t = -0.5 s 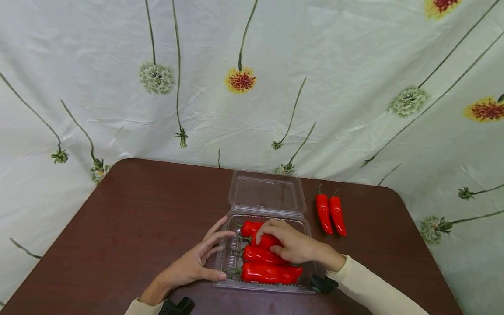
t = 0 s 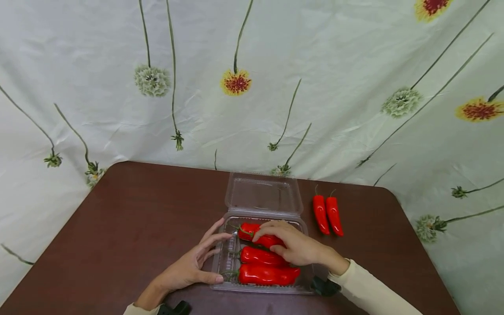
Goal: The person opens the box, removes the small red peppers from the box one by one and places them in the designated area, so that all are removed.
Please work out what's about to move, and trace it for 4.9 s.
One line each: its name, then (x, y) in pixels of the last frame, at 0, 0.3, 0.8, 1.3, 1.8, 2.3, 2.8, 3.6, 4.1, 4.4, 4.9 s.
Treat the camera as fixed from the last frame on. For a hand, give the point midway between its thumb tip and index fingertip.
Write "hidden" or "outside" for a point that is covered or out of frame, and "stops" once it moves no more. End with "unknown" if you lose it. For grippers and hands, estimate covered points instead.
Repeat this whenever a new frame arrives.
small red pepper: (272, 242) (274, 234) (291, 219) (311, 215) (328, 207) (343, 209) (350, 213) (350, 215) (347, 217) stops
right hand: (252, 244) (253, 235) (270, 215) (290, 205) (313, 193) (324, 195) (333, 195) (337, 201) (335, 204) stops

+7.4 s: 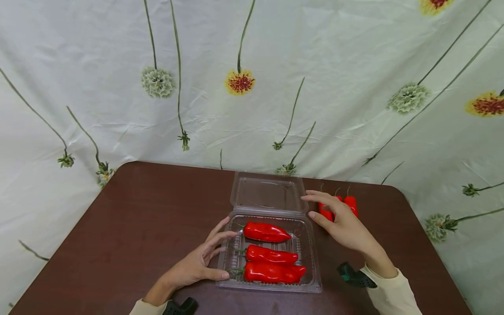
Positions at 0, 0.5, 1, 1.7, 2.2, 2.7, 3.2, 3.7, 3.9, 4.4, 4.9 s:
small red pepper: (274, 271) (274, 271) (274, 271) (274, 271) (272, 272) (273, 272) (276, 267) (281, 250) (288, 242) (299, 236) (309, 230)
right hand: (295, 207) (275, 227) (261, 251) (254, 264) (253, 269) (254, 271) (258, 265) (267, 248) (274, 240) (286, 228) (297, 218)

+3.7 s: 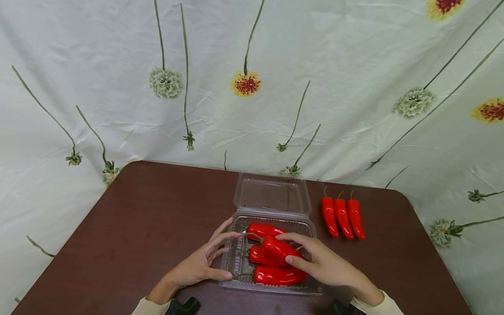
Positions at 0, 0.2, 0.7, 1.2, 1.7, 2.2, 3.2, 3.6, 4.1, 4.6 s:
small red pepper: (284, 251) (291, 244) (303, 238) (313, 232) (322, 226) (335, 221) (356, 211) (362, 211) (369, 214) (372, 217)
right hand: (270, 249) (277, 241) (290, 229) (301, 219) (310, 216) (323, 210) (340, 202) (348, 202) (355, 204) (358, 206)

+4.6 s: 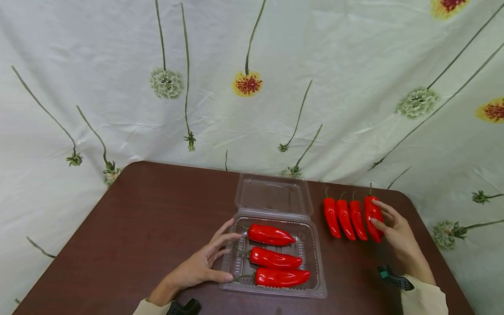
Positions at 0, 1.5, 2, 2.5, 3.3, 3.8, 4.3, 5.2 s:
right hand: (360, 207) (364, 215) (366, 215) (364, 214) (363, 215) (365, 214) (366, 208) (322, 214)

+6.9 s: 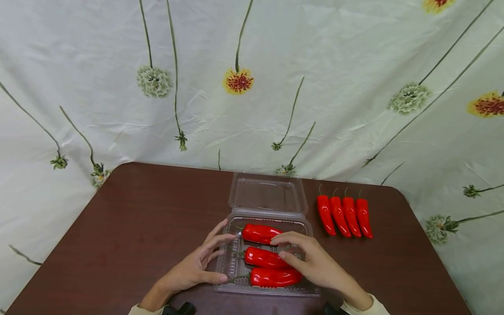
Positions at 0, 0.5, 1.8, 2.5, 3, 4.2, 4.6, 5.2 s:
small red pepper: (269, 258) (269, 258) (268, 256) (269, 254) (275, 250) (310, 245) (323, 246) (331, 260)
right hand: (266, 250) (253, 258) (249, 263) (250, 255) (253, 253) (293, 235) (309, 232) (315, 246)

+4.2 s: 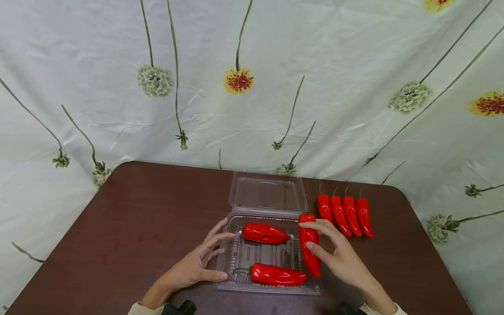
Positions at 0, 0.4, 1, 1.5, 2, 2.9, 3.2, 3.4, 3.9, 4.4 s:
small red pepper: (310, 244) (323, 245) (331, 259) (333, 265) stops
right hand: (293, 234) (309, 231) (315, 245) (317, 250) (318, 251) (320, 250) (322, 248) (322, 244) (300, 240) (260, 261)

